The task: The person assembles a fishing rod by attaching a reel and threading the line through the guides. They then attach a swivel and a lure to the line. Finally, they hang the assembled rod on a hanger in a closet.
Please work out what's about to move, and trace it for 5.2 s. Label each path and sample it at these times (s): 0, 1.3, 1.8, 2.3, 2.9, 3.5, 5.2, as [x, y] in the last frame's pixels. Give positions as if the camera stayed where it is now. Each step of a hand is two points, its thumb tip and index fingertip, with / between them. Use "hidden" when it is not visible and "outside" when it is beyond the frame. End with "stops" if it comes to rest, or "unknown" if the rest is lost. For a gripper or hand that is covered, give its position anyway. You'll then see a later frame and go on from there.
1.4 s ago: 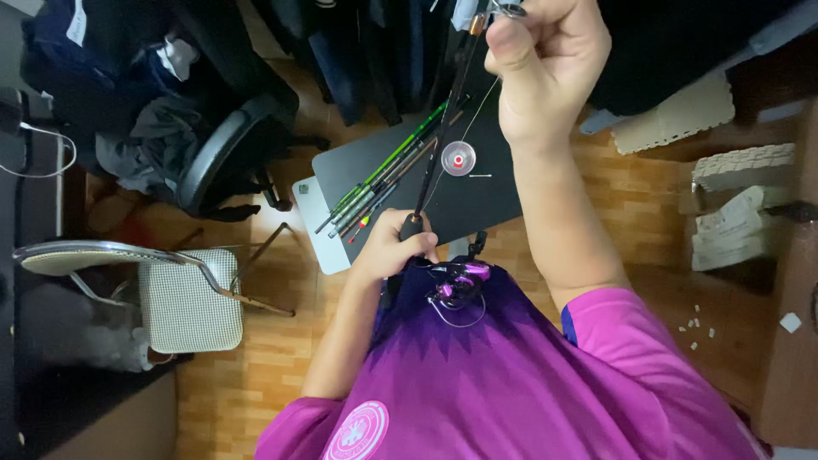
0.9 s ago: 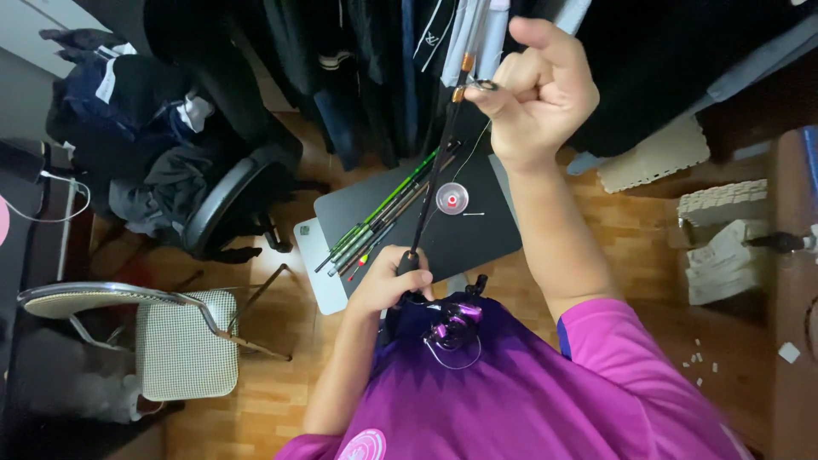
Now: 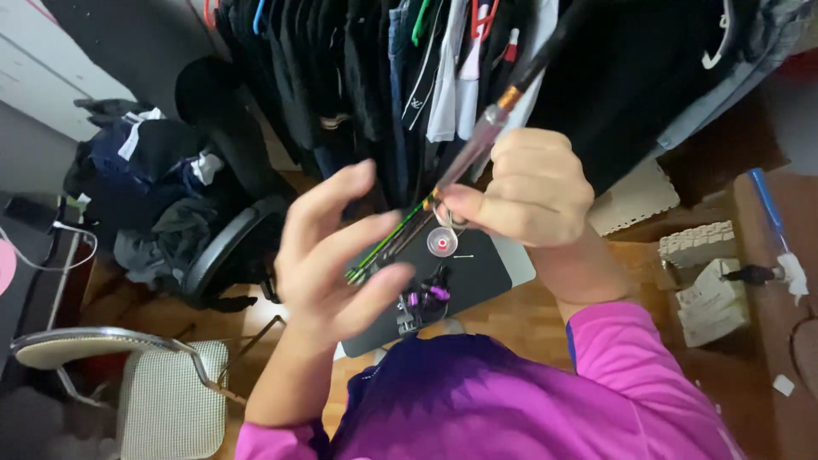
black fishing rod with purple reel: [441, 194] [501, 204] [552, 286] [510, 235] [540, 240] [610, 324] hidden
thin yellowish fishing line: hidden [505, 238] [497, 248] [491, 255] [431, 291] [604, 341] [616, 336]
left hand: [400, 265]/[379, 214] [448, 231]/[511, 227] [483, 294]/[530, 317] [437, 251]/[445, 230] [385, 297]/[384, 297] [396, 322]/[397, 322] [382, 325]/[380, 329]
right hand: [437, 210]/[447, 197] [514, 243]/[516, 238] [537, 314]/[538, 300] [529, 186]/[533, 198] [635, 217]/[627, 221] outside/[792, 352] unknown

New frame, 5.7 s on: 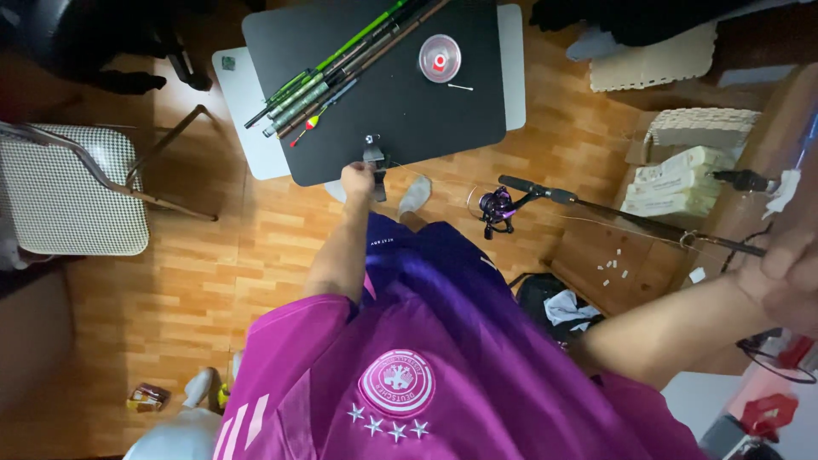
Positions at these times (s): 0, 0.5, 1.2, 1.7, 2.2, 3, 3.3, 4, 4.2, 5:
black fishing rod with purple reel: hidden [649, 219] [648, 222] [660, 182] [738, 129] [783, 68] [756, 77] [763, 107] [758, 115] [770, 160]
thin yellowish fishing line: [607, 227] [600, 217] [602, 220] hidden hidden [623, 165] [642, 166] [672, 175] [675, 176] hidden
left hand: [370, 166]/[370, 169] [451, 226]/[447, 227] [419, 84]/[424, 89] [529, 138]/[534, 102] outside [767, 86]/[777, 83] [739, 99]/[761, 86] [717, 124]/[772, 100] [708, 135]/[766, 111] [701, 175]/[756, 150]

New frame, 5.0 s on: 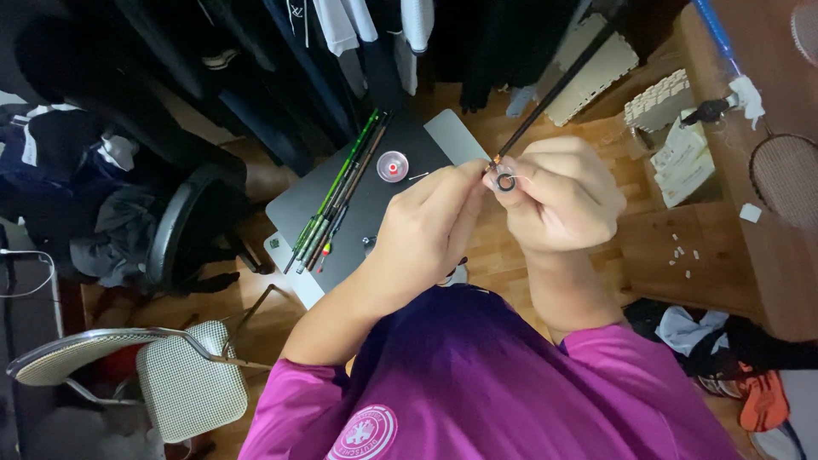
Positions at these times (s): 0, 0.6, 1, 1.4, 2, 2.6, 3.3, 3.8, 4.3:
black fishing rod with purple reel: [492, 166] [485, 185] [474, 204] [473, 182] [488, 184] [476, 166] [433, 211] [424, 215] [423, 216]
thin yellowish fishing line: hidden hidden hidden [502, 207] [522, 209] [506, 189] hidden hidden hidden
left hand: [481, 190]/[482, 166] [476, 210]/[477, 187] [457, 229]/[438, 190] [488, 211]/[489, 193] [518, 206]/[511, 198] [500, 191]/[496, 182] [444, 232]/[440, 227] [430, 238]/[428, 232] [429, 235]/[429, 231]
right hand: [488, 172]/[510, 160] [485, 194]/[514, 173] [486, 211]/[499, 198] [472, 206]/[493, 186] [481, 214]/[506, 190] [471, 193]/[496, 180] [442, 242]/[444, 231] [439, 243]/[436, 242] [431, 239]/[432, 236]

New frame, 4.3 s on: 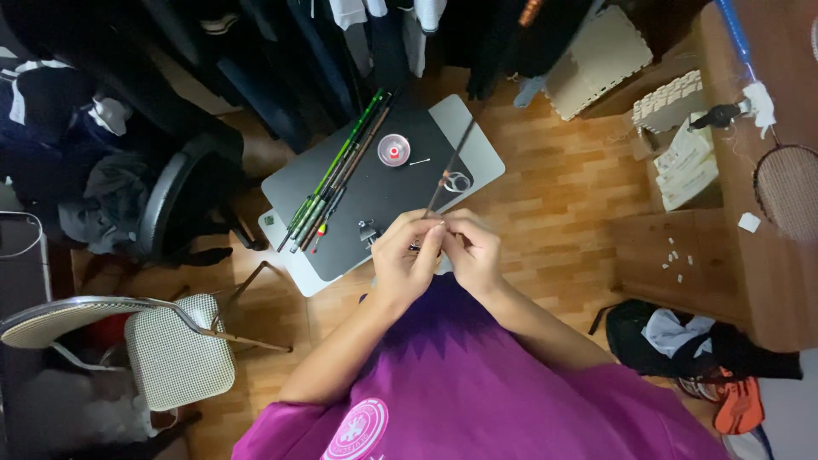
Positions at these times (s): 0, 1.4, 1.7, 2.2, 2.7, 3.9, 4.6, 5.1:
black fishing rod with purple reel: [432, 207] [433, 218] [433, 219] [431, 222] [437, 226] [423, 224] [409, 213] [393, 204]
left hand: [438, 227]/[438, 223] [420, 249]/[429, 237] [419, 253]/[428, 243] [417, 254]/[425, 244] [421, 256]/[429, 245] [387, 245]/[361, 243] [425, 230]/[416, 227] [420, 220]/[411, 217]
right hand: [437, 231]/[438, 228] [443, 227]/[452, 226] [440, 232]/[451, 230] [438, 240]/[446, 231] [437, 228]/[449, 224] [442, 228]/[437, 230] [427, 227]/[431, 215] [413, 226]/[421, 217]

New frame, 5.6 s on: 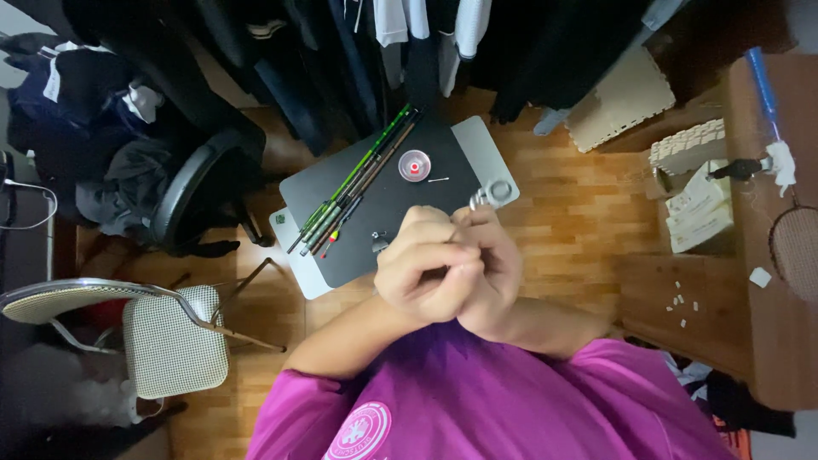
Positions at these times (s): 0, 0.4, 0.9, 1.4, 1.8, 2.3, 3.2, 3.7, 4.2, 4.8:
black fishing rod with purple reel: [463, 220] [466, 236] [460, 243] [452, 263] [445, 267] [445, 263] [448, 273] [445, 277] [447, 289] [430, 285]
thin yellowish fishing line: hidden hidden hidden hidden hidden hidden [437, 256] [444, 272] [454, 312] [417, 294]
left hand: [473, 259]/[466, 251] [454, 266]/[470, 264] [455, 258]/[442, 239] [447, 264]/[442, 258] [438, 264]/[436, 261] [439, 263]/[437, 257] [446, 278]/[449, 276] [435, 286]/[439, 286] [437, 294]/[441, 293] [410, 305]/[423, 272]
right hand: [457, 262]/[453, 247] [470, 267]/[456, 264] [500, 254]/[498, 246] [485, 244]/[476, 239] [483, 256]/[474, 249] [480, 261]/[472, 253] [466, 264]/[473, 244] [459, 265]/[463, 262] [455, 274]/[460, 271] [456, 293]/[447, 289]

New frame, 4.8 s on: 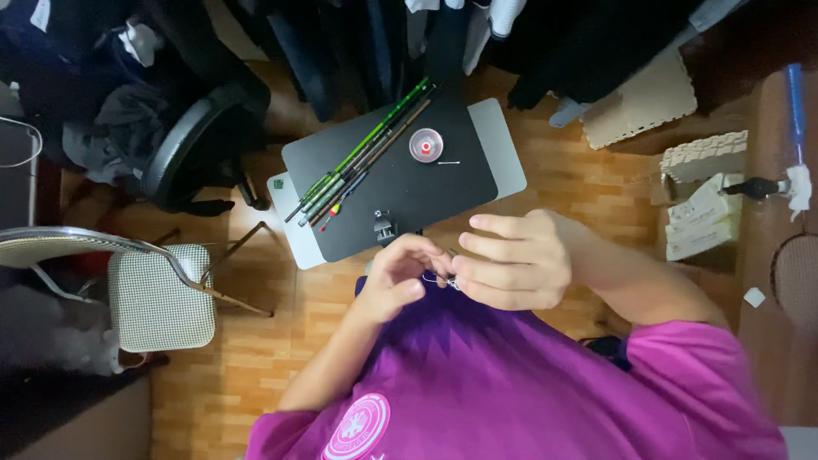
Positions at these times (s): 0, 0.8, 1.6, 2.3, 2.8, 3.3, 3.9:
black fishing rod with purple reel: [445, 268] [450, 261] [440, 256] [412, 248] [401, 249] [411, 242] [427, 259]
thin yellowish fishing line: [431, 276] hidden hidden [515, 219] hidden hidden hidden
left hand: [421, 287]/[435, 254] [445, 266]/[449, 264] [446, 249]/[455, 240] [394, 225]/[420, 205] [409, 243]/[411, 249] [403, 250]/[401, 262] [413, 258]/[424, 270]
right hand: [474, 280]/[467, 275] [456, 268]/[456, 259] [445, 245]/[444, 239] [616, 214]/[618, 225] unknown

